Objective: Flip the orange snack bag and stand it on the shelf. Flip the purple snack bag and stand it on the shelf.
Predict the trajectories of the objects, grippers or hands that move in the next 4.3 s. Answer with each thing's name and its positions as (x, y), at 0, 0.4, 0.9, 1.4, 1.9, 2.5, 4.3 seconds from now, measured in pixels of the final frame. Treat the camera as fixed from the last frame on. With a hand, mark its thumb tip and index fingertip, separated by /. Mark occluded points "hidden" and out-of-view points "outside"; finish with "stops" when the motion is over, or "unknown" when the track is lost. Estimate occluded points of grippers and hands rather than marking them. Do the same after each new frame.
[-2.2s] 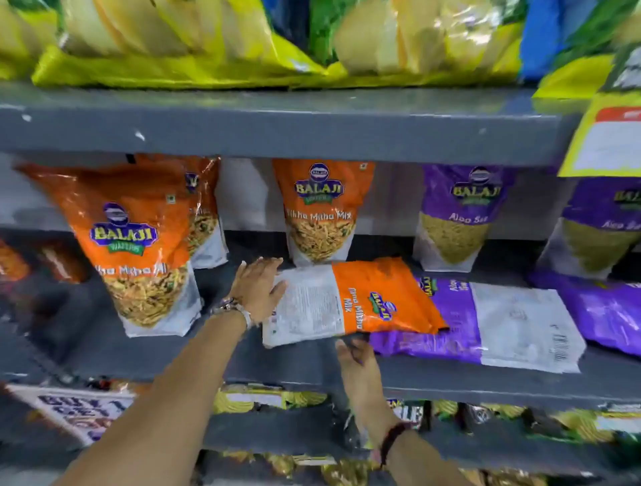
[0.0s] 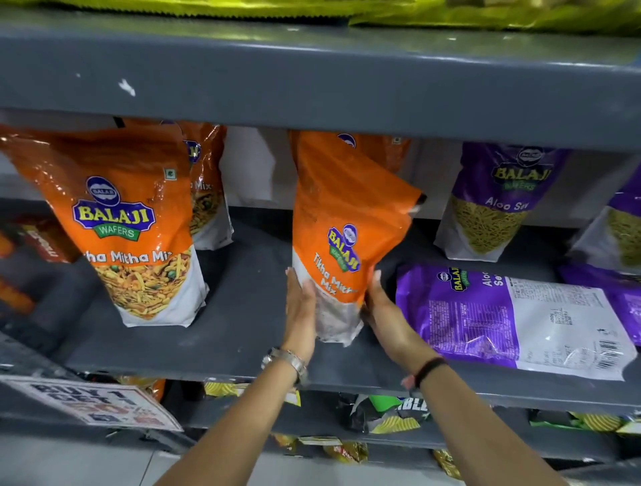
orange Balaji snack bag: (343, 246) (336, 252) (335, 239) (334, 235) (332, 239) (344, 246) (344, 246)
purple Aloo Sev snack bag: (513, 321) (513, 321) (513, 321) (513, 321) (513, 321) (505, 317) (566, 266)
left hand: (317, 269)/(302, 262) (326, 290)/(303, 265) (306, 275)/(298, 250) (300, 268)/(297, 250) (331, 318)/(317, 316) (469, 330)/(425, 330) (519, 291)/(492, 276)
right hand: (363, 272)/(333, 272) (364, 268)/(342, 252) (366, 259)/(347, 250) (373, 290)/(361, 265) (487, 270)/(473, 254) (536, 294)/(527, 274) outside/(579, 291)

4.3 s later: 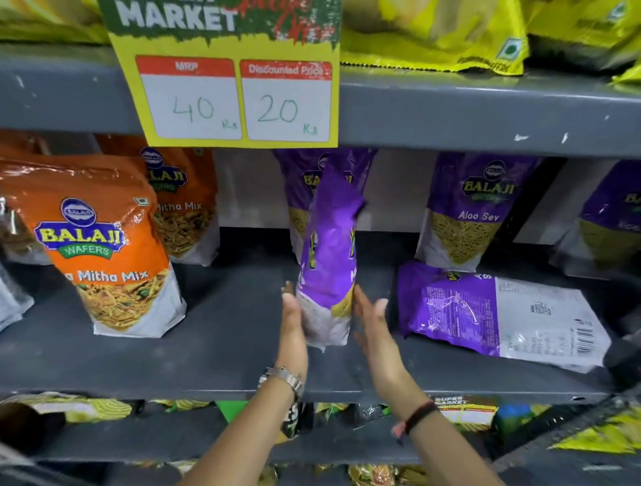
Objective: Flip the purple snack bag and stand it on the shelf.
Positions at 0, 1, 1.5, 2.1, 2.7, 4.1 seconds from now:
purple Aloo Sev snack bag: (329, 259) (318, 248) (313, 247) stops
purple Aloo Sev snack bag: (499, 316) (499, 316) (499, 316) (496, 312) (515, 255) (538, 254)
left hand: (286, 283)/(292, 274) (285, 268)/(285, 252) (385, 334)/(369, 326) (489, 336)/(479, 326) (474, 254)/(491, 249) (451, 274)/(470, 274)
right hand: (369, 293)/(349, 282) (353, 279)/(355, 260) (513, 280)/(510, 263) (522, 288)/(521, 297) (525, 298)/(525, 280) (593, 327)/(549, 297)

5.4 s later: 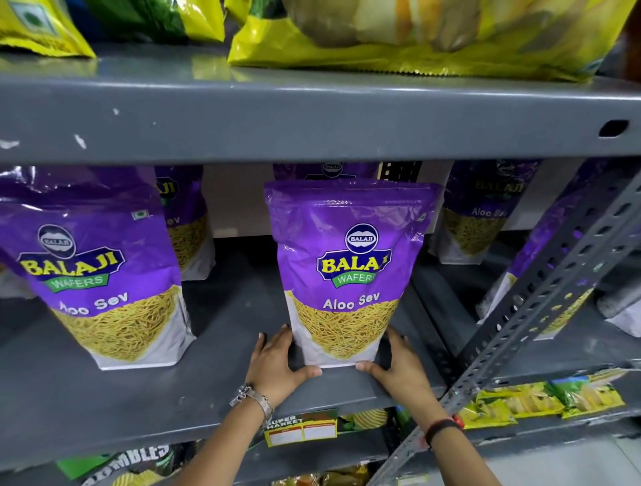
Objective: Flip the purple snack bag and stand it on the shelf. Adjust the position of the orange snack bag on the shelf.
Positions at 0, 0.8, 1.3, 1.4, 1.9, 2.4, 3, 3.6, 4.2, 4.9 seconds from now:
purple Aloo Sev snack bag: (85, 273) (85, 273) (97, 271) (100, 273) (111, 288) (115, 289) (97, 293) stops
left hand: (325, 367)/(298, 324) (259, 377)/(240, 344) (115, 376)/(107, 325) (112, 372)/(109, 334) (125, 387)/(109, 344) (122, 389)/(107, 349) (54, 401)/(50, 353) outside outside outside
right hand: (357, 362)/(373, 322) (318, 385)/(320, 378) (146, 366)/(183, 323) (150, 367)/(184, 325) (156, 385)/(188, 336) (158, 388)/(187, 345) (99, 411)/(142, 373) outside outside outside

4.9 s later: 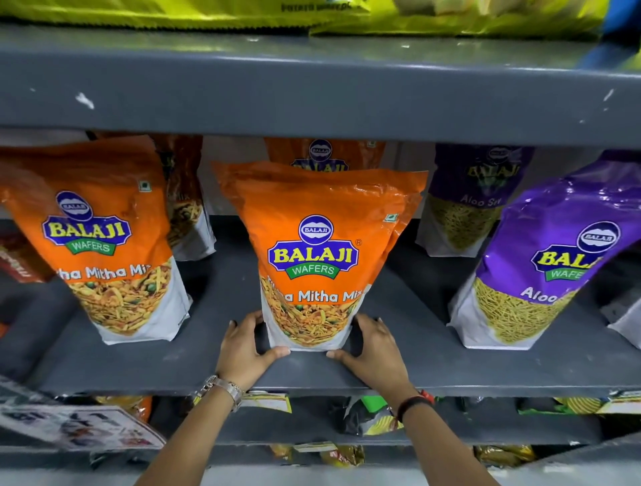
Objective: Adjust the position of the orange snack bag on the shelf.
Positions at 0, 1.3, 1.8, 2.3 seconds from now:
orange Balaji snack bag: (314, 261) (340, 257) stops
orange Balaji snack bag: (98, 243) (152, 239) (156, 246) (155, 244)
left hand: (289, 347)/(265, 313) (133, 337)/(104, 291) (116, 341)/(99, 298) (110, 339)/(97, 296)
right hand: (326, 349)/(344, 320) (149, 344)/(187, 291) (149, 348)/(184, 306) (144, 348)/(181, 307)

